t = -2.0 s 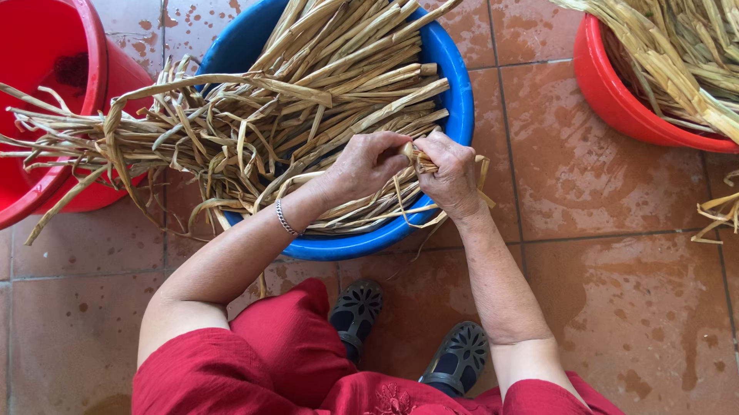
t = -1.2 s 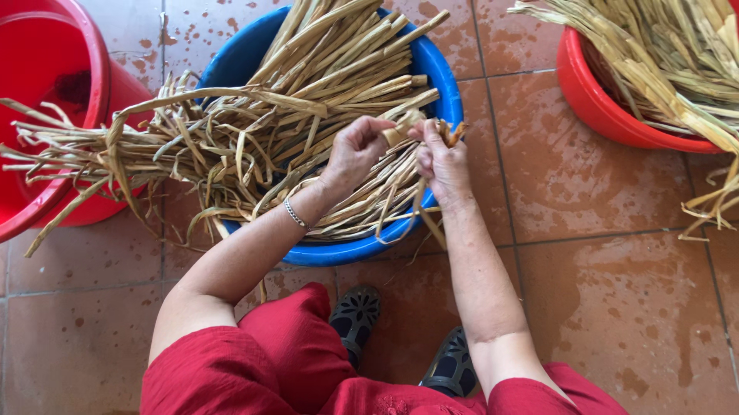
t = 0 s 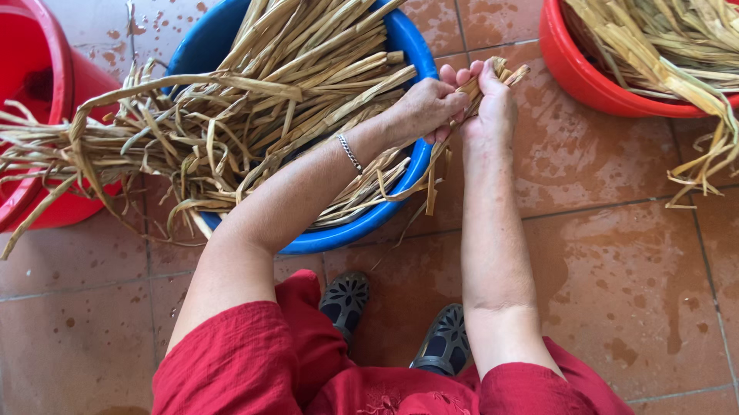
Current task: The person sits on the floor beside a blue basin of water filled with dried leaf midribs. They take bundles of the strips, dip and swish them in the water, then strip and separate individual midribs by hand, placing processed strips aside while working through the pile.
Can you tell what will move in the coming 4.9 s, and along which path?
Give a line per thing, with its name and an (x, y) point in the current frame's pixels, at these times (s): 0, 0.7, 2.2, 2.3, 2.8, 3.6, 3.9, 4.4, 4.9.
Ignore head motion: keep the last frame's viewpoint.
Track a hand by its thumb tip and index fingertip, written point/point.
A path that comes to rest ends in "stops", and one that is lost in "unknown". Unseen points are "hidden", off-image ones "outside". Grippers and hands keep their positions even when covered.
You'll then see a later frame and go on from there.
bundle of dried leaf strips: (464, 98) (476, 156) (476, 153) (483, 150) (446, 164) (441, 167) (437, 162) (436, 158) (426, 150)
left hand: (463, 99)/(455, 121) (464, 162)/(460, 181) (317, 176)/(322, 172) (326, 139)/(339, 137) (364, 120)/(368, 108) (371, 110)/(378, 104) (387, 128)/(389, 129) (371, 118)/(375, 107) (391, 136)/(391, 139)
right hand: (493, 57)/(479, 64) (580, 68)/(563, 70) (704, 51)/(668, 66) (677, 55)/(640, 68) (478, 85)/(465, 84) (436, 117)/(428, 124) (431, 116)/(426, 121) (418, 136)/(414, 139) (413, 128)/(413, 125)

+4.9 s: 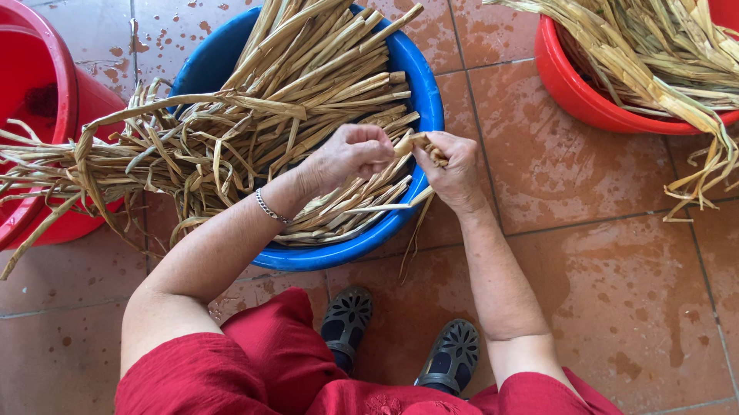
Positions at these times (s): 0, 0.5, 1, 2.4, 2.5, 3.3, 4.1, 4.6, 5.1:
bundle of dried leaf strips: (427, 167) (421, 161) (422, 157) (423, 150) (412, 149) (463, 153) (500, 114) (560, 105) (485, 96)
left hand: (394, 153)/(392, 156) (402, 163)/(399, 154) (361, 141)/(356, 132) (380, 120)/(379, 121) (389, 114)/(389, 124) (438, 173)/(429, 193) (362, 187)/(360, 135) (492, 163)/(485, 159) (309, 107)/(289, 88)
right hand: (415, 145)/(415, 142) (407, 156)/(411, 150) (415, 133)/(417, 134) (415, 96)/(408, 82) (414, 93)/(401, 85) (557, 70)/(540, 78) outside outside unknown

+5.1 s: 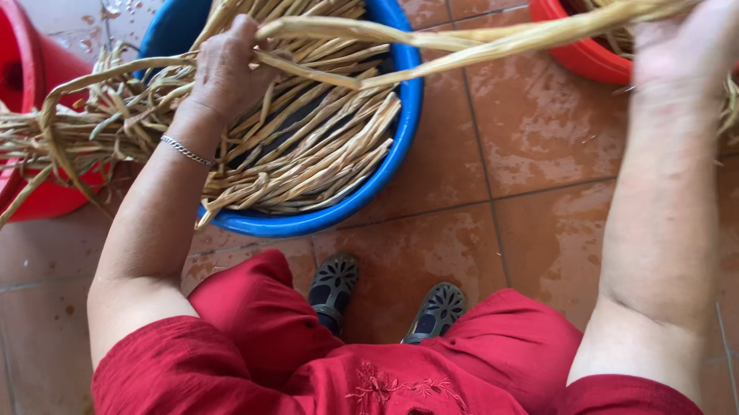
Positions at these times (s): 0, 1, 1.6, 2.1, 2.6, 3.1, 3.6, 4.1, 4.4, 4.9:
bundle of dried leaf strips: (473, 48) (333, 146) outside outside (324, 13) (638, 4) (645, 29) hidden hidden hidden
bundle of dried leaf strips: hidden hidden hidden hidden hidden hidden hidden (340, 96) (355, 98) (373, 116)
left hand: (287, 69)/(264, 48) (294, 168)/(293, 165) (403, 7)/outside outside outside outside (317, 89)/(319, 85) (330, 110)/(323, 110) (344, 113)/(346, 119) (349, 137)/(356, 127)

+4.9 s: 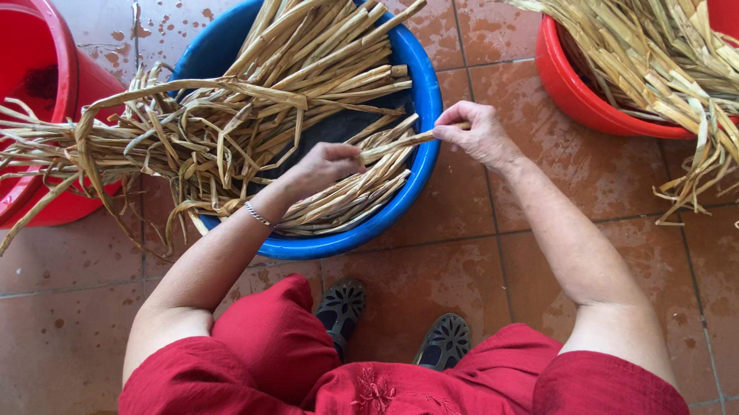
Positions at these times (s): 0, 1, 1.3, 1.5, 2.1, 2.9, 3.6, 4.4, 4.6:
bundle of dried leaf strips: (387, 148) (436, 86) (479, 84) (488, 93) (494, 170) (437, 171) (438, 145) (456, 130) (462, 147)
left hand: (362, 165)/(369, 157) (440, 90)/(441, 111) (481, 92)/(476, 120) (488, 104)/(482, 125) (422, 201)/(410, 204) (368, 116)/(366, 119) (451, 93)/(451, 113) (414, 162)/(405, 166) (381, 194)/(370, 195)
right hand: (435, 130)/(438, 127) (454, 72)/(428, 81) (518, 34)/(497, 46) (548, 9)/(527, 24) (718, 73)/(697, 67) (474, 92)/(470, 97) (468, 65)/(444, 76) (584, 24)/(574, 30) (656, 56)/(648, 65)

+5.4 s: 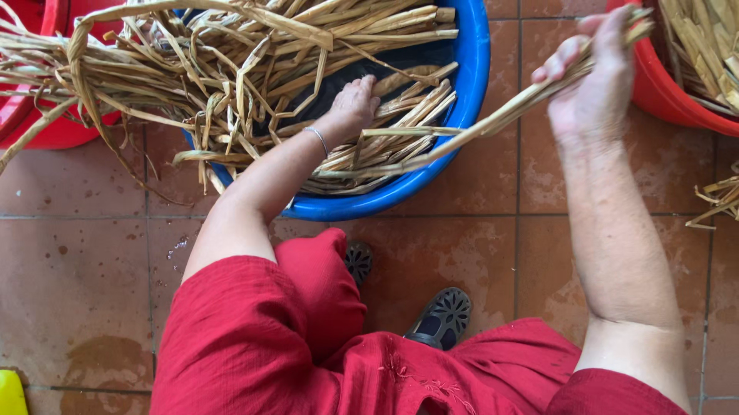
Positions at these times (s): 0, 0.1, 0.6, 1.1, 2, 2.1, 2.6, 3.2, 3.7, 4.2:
bundle of dried leaf strips: (485, 127) (488, 133) (464, 101) (453, 95) (473, 65) (479, 85) (498, 102) (548, 110) (527, 150) (487, 119)
left hand: (382, 94)/(374, 78) (383, 90)/(372, 83) (416, 72)/(414, 80) (466, 32)/(463, 50) (447, 89)/(437, 104) (436, 114)/(426, 121) (362, 141)/(352, 139) (345, 118)/(335, 106) (416, 59)/(410, 68) (475, 40)/(482, 53)
right hand: (622, 21)/(590, 29) (572, 27)/(557, 38) (504, 12)/(478, 12) (477, 3)/(453, 17) outside outside outside/(738, 20) outside (579, 14)/(571, 22) (500, 8)/(484, 6)

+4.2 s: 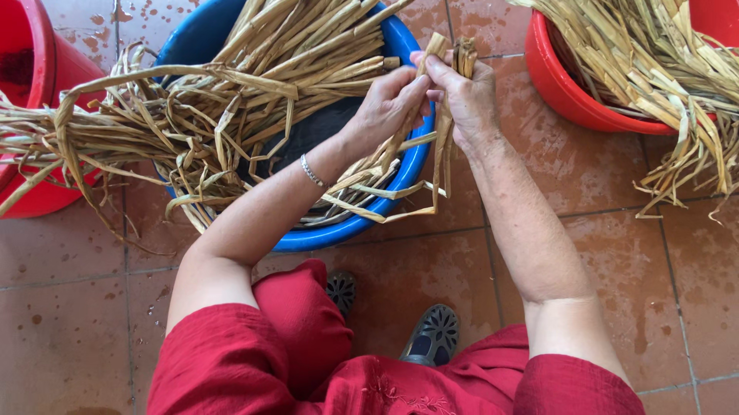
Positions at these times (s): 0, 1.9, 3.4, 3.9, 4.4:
bundle of dried leaf strips: (443, 144) hidden (419, 123) (459, 95) (478, 111)
left hand: (422, 80)/(430, 91) (305, 136)/(305, 116) (419, 63)/(421, 85) (430, 102)/(430, 119) (424, 144)/(421, 151)

